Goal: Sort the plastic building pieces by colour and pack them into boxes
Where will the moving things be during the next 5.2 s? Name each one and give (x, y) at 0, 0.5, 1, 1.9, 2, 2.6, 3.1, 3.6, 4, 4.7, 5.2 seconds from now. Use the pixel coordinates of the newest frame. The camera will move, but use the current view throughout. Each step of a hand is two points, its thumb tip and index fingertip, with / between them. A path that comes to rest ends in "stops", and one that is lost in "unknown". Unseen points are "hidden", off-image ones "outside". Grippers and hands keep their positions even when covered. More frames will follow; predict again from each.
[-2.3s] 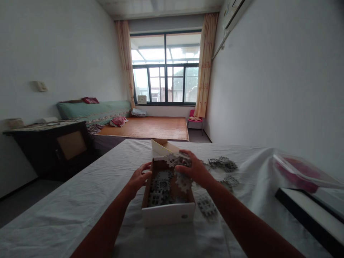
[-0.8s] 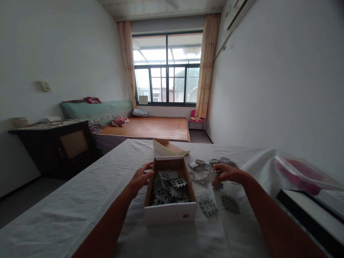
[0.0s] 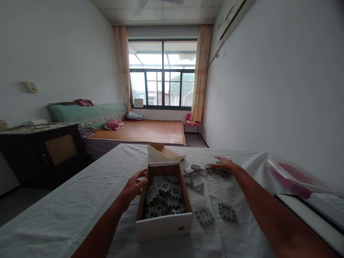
handful of grey building pieces: (218, 170) (216, 171) (208, 160) hidden hidden hidden hidden hidden hidden hidden hidden
handful of grey building pieces: (194, 173) (194, 173) (194, 173) (192, 180) (192, 178) (188, 160) hidden hidden hidden hidden hidden
handful of grey building pieces: (204, 215) (204, 215) (204, 215) (204, 215) (204, 215) (204, 215) (204, 215) (203, 212) (207, 195) hidden hidden
right hand: (210, 166)/(214, 157) (216, 177)/(210, 166) (206, 165)/(202, 152) (195, 188)/(187, 174) (199, 185)/(190, 173) (186, 164)/(185, 153) (188, 183)/(183, 172) (209, 232)/(192, 197) (209, 202)/(204, 195) (194, 171)/(191, 160) (228, 219)/(221, 196)

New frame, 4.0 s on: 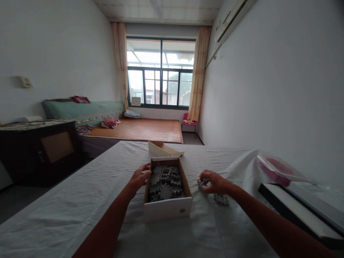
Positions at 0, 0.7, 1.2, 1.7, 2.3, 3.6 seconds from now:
yellow cartoon box lid: (164, 150) (164, 150) (164, 150) (164, 150) (164, 150) (183, 152)
right hand: (205, 190)/(201, 185) (192, 163)/(190, 154) (222, 204)/(216, 186) (229, 214)/(217, 195) (178, 158)/(178, 150) (203, 161)/(199, 157)

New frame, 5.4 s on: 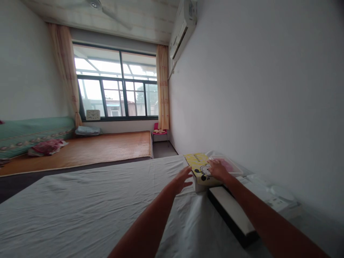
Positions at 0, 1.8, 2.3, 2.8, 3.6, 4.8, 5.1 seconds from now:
flat black box with white top: (231, 213) (231, 213) (231, 213) (231, 213) (231, 213) (187, 225) (110, 243)
white product box: (261, 202) (261, 202) (261, 202) (261, 202) (261, 202) (218, 216) (157, 220)
right hand: (206, 168)/(202, 162) outside outside outside (290, 183)/(286, 180) (230, 221)/(226, 219) (155, 237)/(158, 225)

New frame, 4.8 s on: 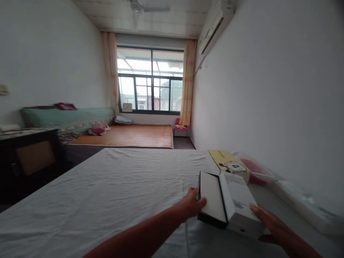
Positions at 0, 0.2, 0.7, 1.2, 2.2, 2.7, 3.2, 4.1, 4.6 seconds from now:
white cardboard shoebox: (228, 174) (228, 174) (228, 174) (228, 174) (228, 174) (217, 170) (196, 170) (82, 171) (84, 172)
yellow cartoon box lid: (229, 163) (229, 163) (229, 163) (229, 163) (229, 163) (218, 160) (197, 160) (86, 160) (85, 162)
flat black box with white top: (211, 199) (159, 192) (40, 214) (29, 218) stops
white product box: (240, 203) (185, 191) (78, 205) (72, 204) stops
clear tub of pink pieces: (254, 171) (254, 171) hidden hidden (253, 168) hidden hidden (121, 160) (119, 160)
left hand: (207, 200)/(208, 192) (151, 195)/(155, 185) (29, 214)/(46, 205) (32, 199)/(37, 191) (217, 164)/(213, 163) (211, 157)/(211, 161) (191, 157)/(190, 157) (72, 159)/(77, 158) (72, 162)/(66, 162)
right hand: (254, 204)/(249, 205) (190, 194)/(189, 192) (76, 200)/(82, 206) unknown

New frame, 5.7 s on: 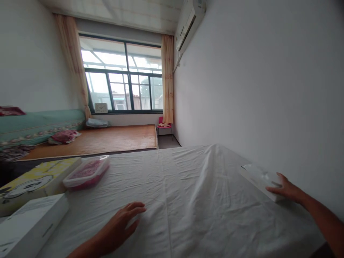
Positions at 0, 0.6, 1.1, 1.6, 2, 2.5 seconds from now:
white box tray with round insert: (262, 182) (102, 196) (74, 215) stops
left hand: (137, 222)/(147, 212) (125, 240)/(136, 225) (124, 241)/(136, 217) (145, 220)/(152, 208) (142, 217)/(152, 209) (141, 217)/(149, 210)
right hand: (267, 185)/(276, 172) (98, 204)/(118, 177) (76, 209)/(94, 193) (150, 200)/(147, 196) (150, 201)/(147, 195) (150, 203)/(146, 200)

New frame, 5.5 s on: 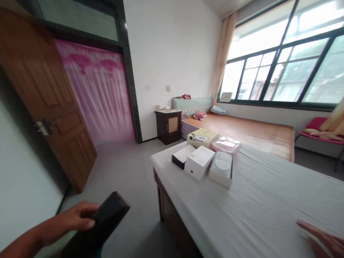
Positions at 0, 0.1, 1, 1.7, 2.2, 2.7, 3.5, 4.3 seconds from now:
black smartphone: hidden hidden (321, 239) (309, 219) outside (308, 208) (309, 210) (331, 230)

